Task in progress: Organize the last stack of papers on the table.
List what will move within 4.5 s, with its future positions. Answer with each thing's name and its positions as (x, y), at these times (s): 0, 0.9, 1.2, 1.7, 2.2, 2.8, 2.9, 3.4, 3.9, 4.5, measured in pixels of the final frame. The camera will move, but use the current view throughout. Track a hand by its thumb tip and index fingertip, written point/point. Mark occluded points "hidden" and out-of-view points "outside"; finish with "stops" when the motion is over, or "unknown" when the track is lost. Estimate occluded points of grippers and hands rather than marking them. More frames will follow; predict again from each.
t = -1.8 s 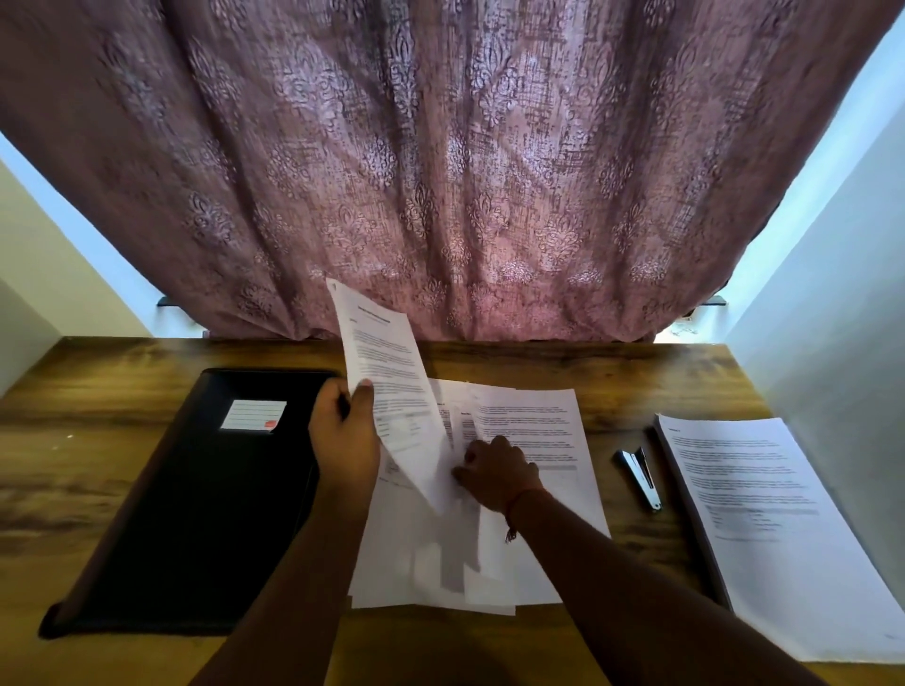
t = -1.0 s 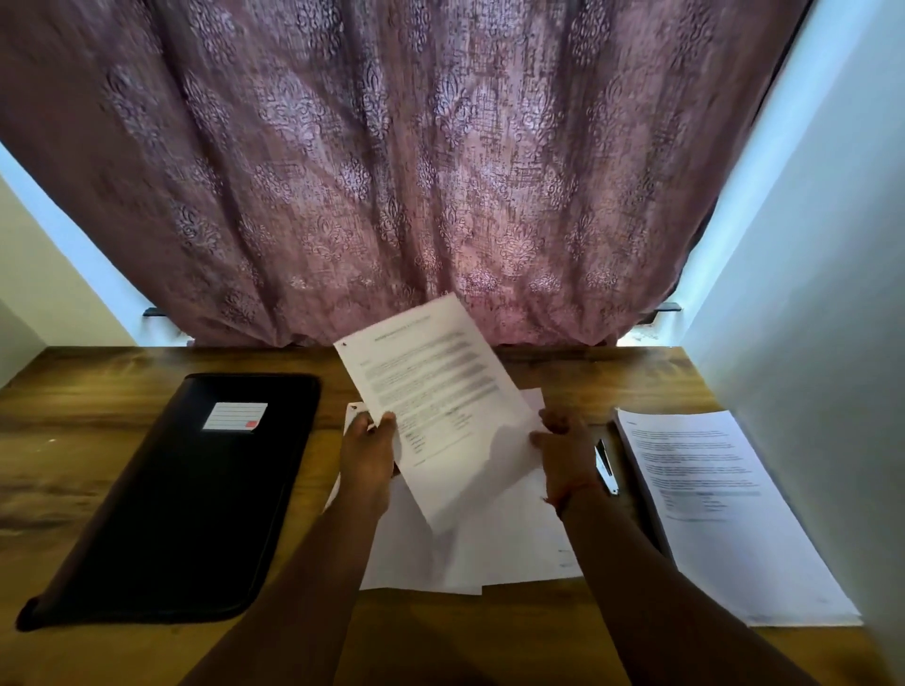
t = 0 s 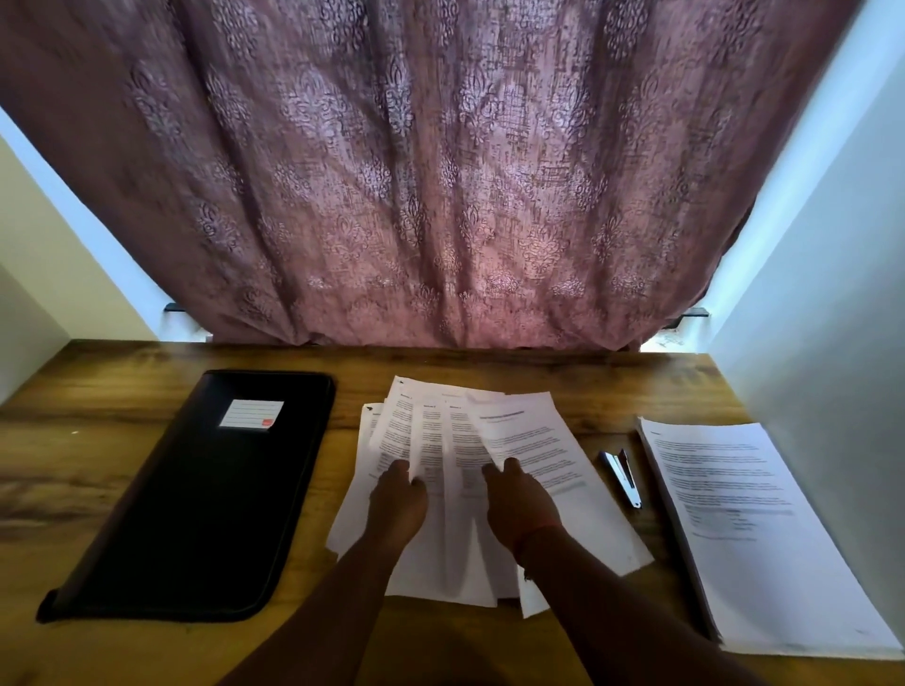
stack of printed papers with title page: (552, 488) (528, 466) (526, 467) (527, 469) (530, 468) (532, 468) (532, 467) (529, 466) (525, 491) (560, 469)
few printed sheets: (445, 488) (421, 480) (428, 480) (429, 476) (431, 475) (433, 474) (433, 473) (431, 442) (427, 331) (463, 476)
left hand: (419, 474)/(418, 466) (380, 464)/(365, 449) (398, 463)/(391, 466) (397, 480)/(368, 460) (393, 466)/(382, 463) (403, 475)/(393, 476) (402, 471)/(393, 476) (389, 419)/(385, 421) (383, 347)/(376, 356) (418, 482)/(412, 464)
right hand: (490, 489)/(484, 455) (476, 460)/(476, 453) (480, 461)/(482, 455) (478, 463)/(481, 457) (483, 460)/(482, 455) (487, 461)/(487, 457) (486, 460)/(488, 457) (478, 455)/(479, 453) (462, 432)/(468, 451) (529, 445)/(526, 418)

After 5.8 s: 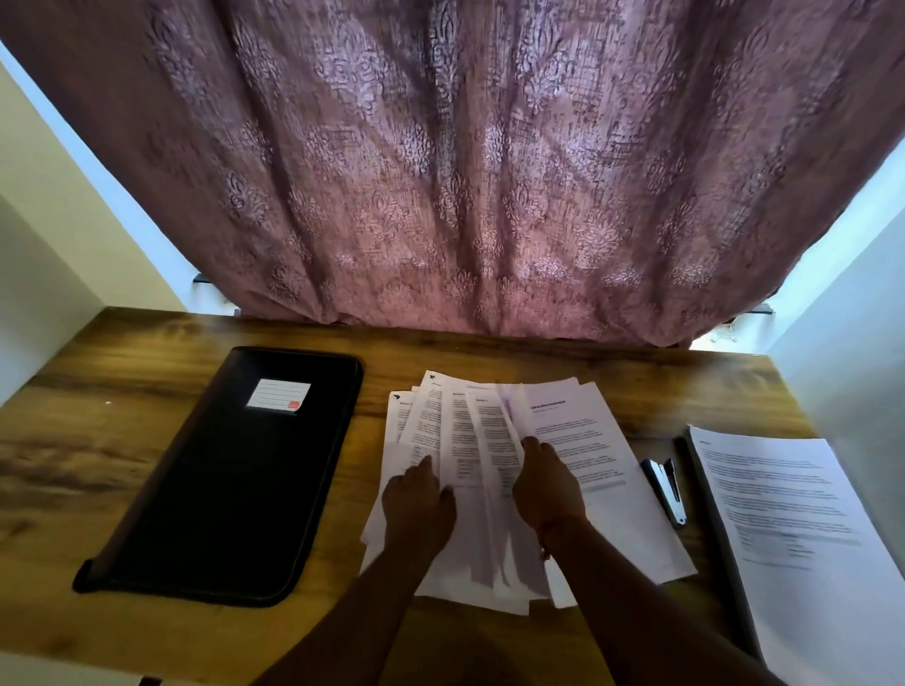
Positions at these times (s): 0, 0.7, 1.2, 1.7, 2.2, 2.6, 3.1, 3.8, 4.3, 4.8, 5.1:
few printed sheets: hidden hidden hidden hidden hidden (421, 496) (433, 483) (414, 477) (387, 411) (408, 329) (448, 406)
left hand: (452, 482)/(438, 468) (430, 474)/(421, 466) (408, 455)/(396, 453) (413, 448)/(411, 447) (434, 453)/(430, 439) (437, 450)/(430, 429) (440, 465)/(428, 458) (423, 452)/(417, 470) (382, 395)/(377, 392) (369, 352)/(359, 354) (384, 418)/(377, 421)
right hand: (515, 467)/(519, 447) (518, 466)/(522, 451) (521, 463)/(527, 444) (523, 460)/(529, 446) (527, 457)/(529, 443) (527, 457)/(529, 443) (528, 458)/(529, 442) (529, 459)/(530, 444) (525, 454)/(526, 438) (532, 451)/(536, 429) (560, 439)/(568, 423)

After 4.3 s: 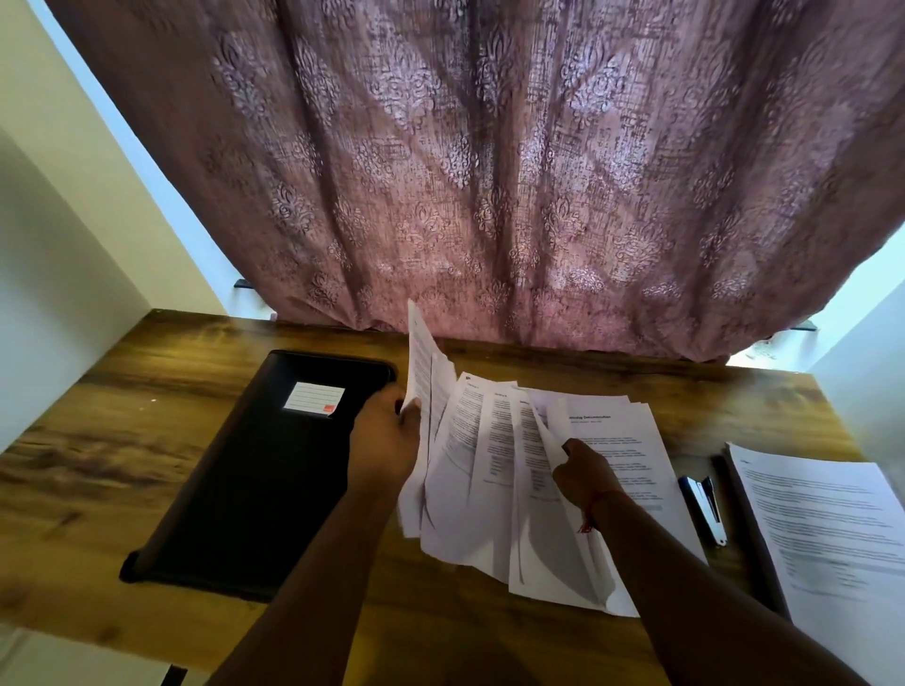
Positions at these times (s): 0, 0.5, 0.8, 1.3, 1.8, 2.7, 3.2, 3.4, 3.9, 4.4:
stack of printed papers with title page: (625, 502) (623, 507) (637, 500) (610, 478) (528, 524) (610, 537) (637, 529) (631, 524) (620, 524) (623, 528)
few printed sheets: (424, 417) (455, 337) (485, 414) (513, 523) hidden hidden hidden hidden hidden hidden
printed sheet: hidden hidden hidden hidden hidden hidden (504, 470) (504, 470) (503, 477) (531, 489)
left hand: (420, 401)/(415, 399) (417, 359)/(406, 361) (422, 424)/(415, 427) (453, 503)/(455, 502) (478, 496)/(474, 490) (594, 493)/(579, 479) (541, 496)/(522, 472) (537, 488)/(522, 496) (507, 471)/(495, 462) (563, 504)/(521, 476)
right hand: (558, 466)/(559, 449) (567, 463)/(570, 441) (596, 452)/(604, 436) (570, 457)/(570, 406) (460, 518)/(462, 498) (570, 446)/(580, 467) (598, 477)/(595, 477) (591, 464)/(591, 461) (587, 465)/(586, 460) (596, 470)/(595, 463)

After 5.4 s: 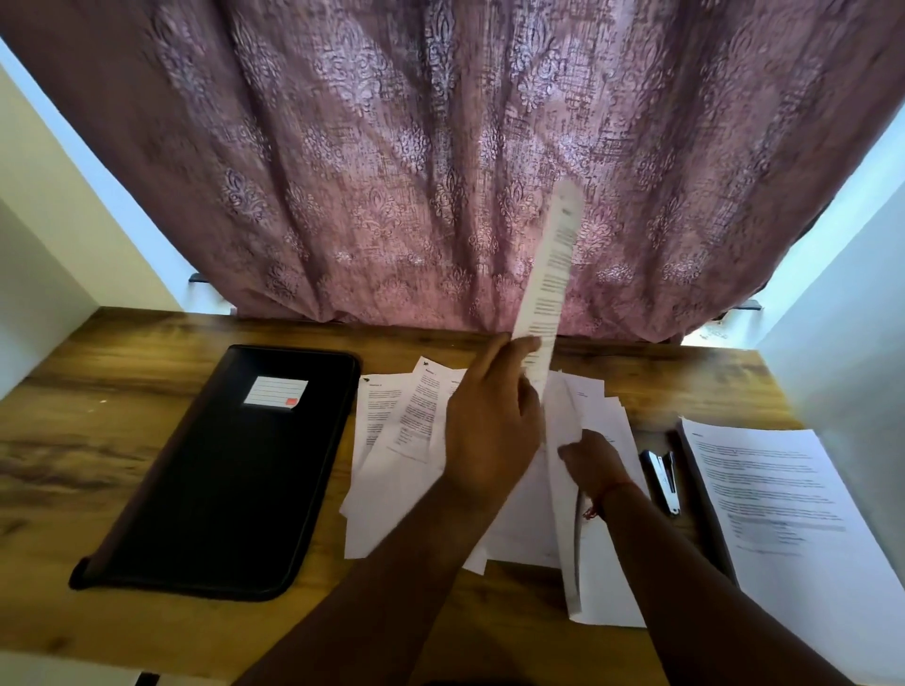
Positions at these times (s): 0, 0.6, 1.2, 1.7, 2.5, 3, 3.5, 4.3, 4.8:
stack of printed papers with title page: (594, 502) (596, 470) (546, 493) (549, 491) (552, 499) (567, 506) (627, 484) (547, 495) (550, 499)
printed sheet: (544, 318) (493, 446) hidden hidden hidden hidden hidden hidden hidden
printed sheet: (400, 453) (400, 453) (400, 453) (399, 448) (411, 451) (408, 337) (491, 466) hidden hidden
printed sheet: (372, 421) (372, 421) (372, 421) (372, 421) (372, 421) (372, 421) (372, 421) (372, 421) (404, 464)
left hand: (533, 374)/(534, 340) (437, 458)/(438, 422) (507, 492)/(514, 473) (449, 467)/(439, 448) (405, 457)/(410, 447) (478, 369)/(490, 361) (433, 479)/(437, 464) (498, 519)/(501, 501) (401, 451)/(389, 426)
right hand: (564, 444)/(559, 448) (574, 408)/(572, 398) (488, 435)/(494, 440) (517, 447)/(518, 445) (520, 451)/(517, 458) (531, 454)/(536, 449) (611, 422)/(606, 410) (488, 465)/(493, 460) (517, 472)/(514, 464)

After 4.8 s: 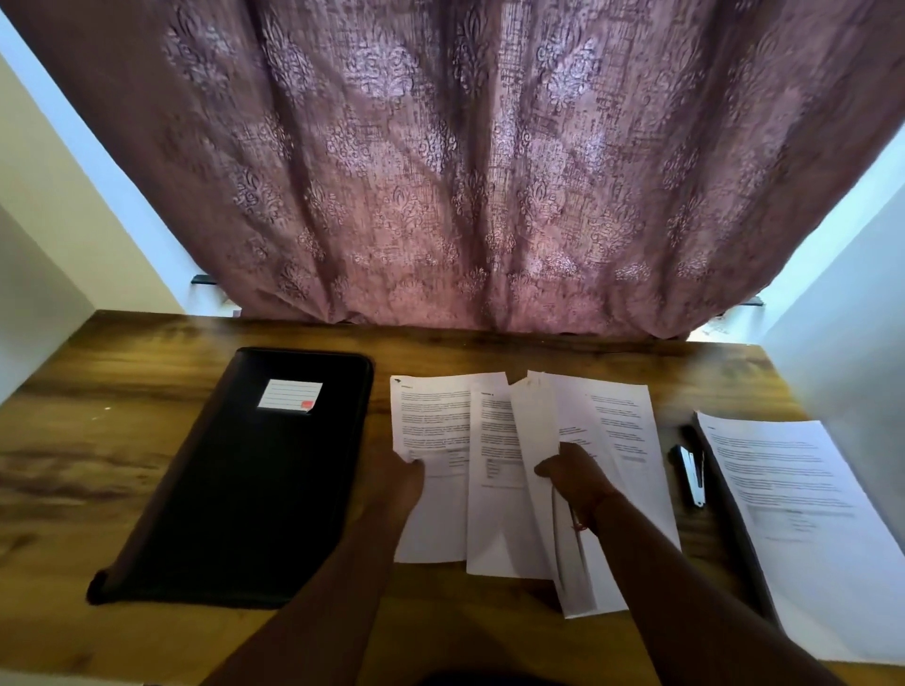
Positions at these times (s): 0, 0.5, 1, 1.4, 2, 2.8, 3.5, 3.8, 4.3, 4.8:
stack of printed papers with title page: (573, 495) (593, 484) (658, 458) (591, 462) (603, 491) (615, 499) (609, 487) (634, 484) (630, 475) (632, 490)
printed sheet: (431, 464) (475, 354) (545, 448) (564, 458) hidden hidden hidden hidden hidden hidden
printed sheet: (501, 478) (501, 478) (501, 478) (501, 478) (538, 475) (537, 462) (563, 401) (606, 359) (649, 478) hidden
left hand: (422, 452)/(408, 426) (438, 338)/(433, 330) (473, 434)/(468, 433) (534, 459)/(543, 448) (555, 479)/(547, 462) (538, 478)/(520, 458) (489, 388)/(497, 354) (504, 369)/(514, 329) (596, 462)/(610, 447) (606, 469)/(625, 475)
right hand: (539, 469)/(535, 461) (564, 441)/(566, 431) (654, 400)/(646, 390) (573, 415)/(569, 414) (591, 447)/(585, 445) (621, 465)/(618, 465) (599, 437)/(595, 436) (630, 429)/(626, 423) (612, 418)/(607, 421) (604, 436)/(606, 431)

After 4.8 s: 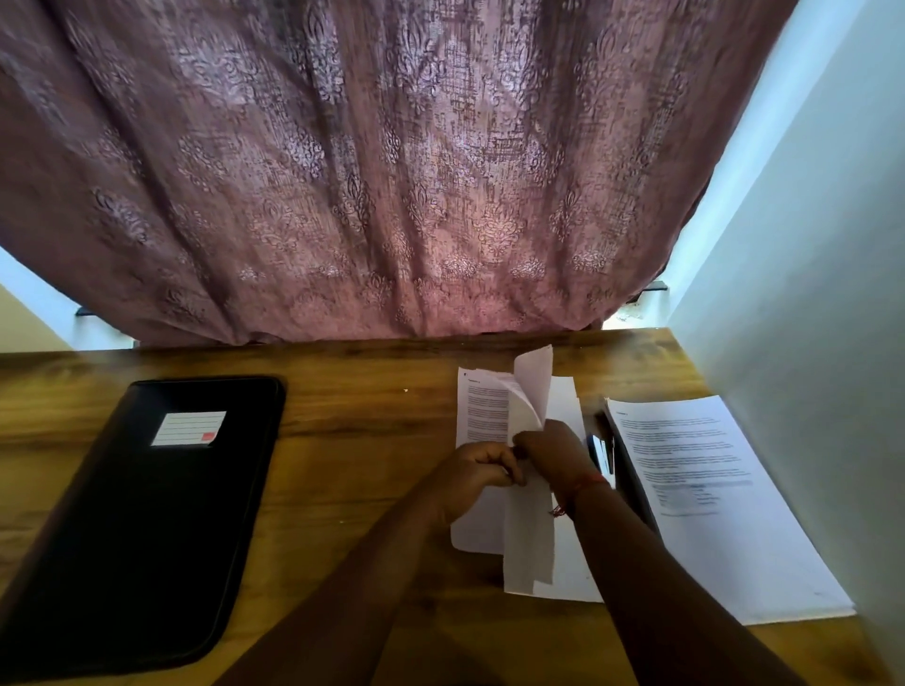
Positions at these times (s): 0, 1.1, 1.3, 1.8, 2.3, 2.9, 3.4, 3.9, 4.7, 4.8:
stack of printed papers with title page: (537, 488) (489, 492) (492, 494) (474, 514) (456, 514) (435, 526) (431, 489) (425, 392) (423, 422) (424, 424)
left hand: (509, 471)/(525, 475) (424, 456)/(430, 456) (428, 471)/(430, 469) (413, 452)/(416, 461) (403, 470)/(397, 459) (389, 474)/(390, 469) (373, 460)/(380, 461) (377, 372)/(371, 357) (353, 345)/(336, 335) (357, 346)/(349, 340)
right hand: (512, 436)/(516, 430) (419, 481)/(432, 475) (514, 449)/(535, 429) (515, 464)/(532, 442) (492, 417)/(505, 382) (467, 394)/(477, 387) (477, 423)/(476, 421) (472, 382)/(474, 355) (473, 366)/(477, 348) (472, 363)/(469, 354)

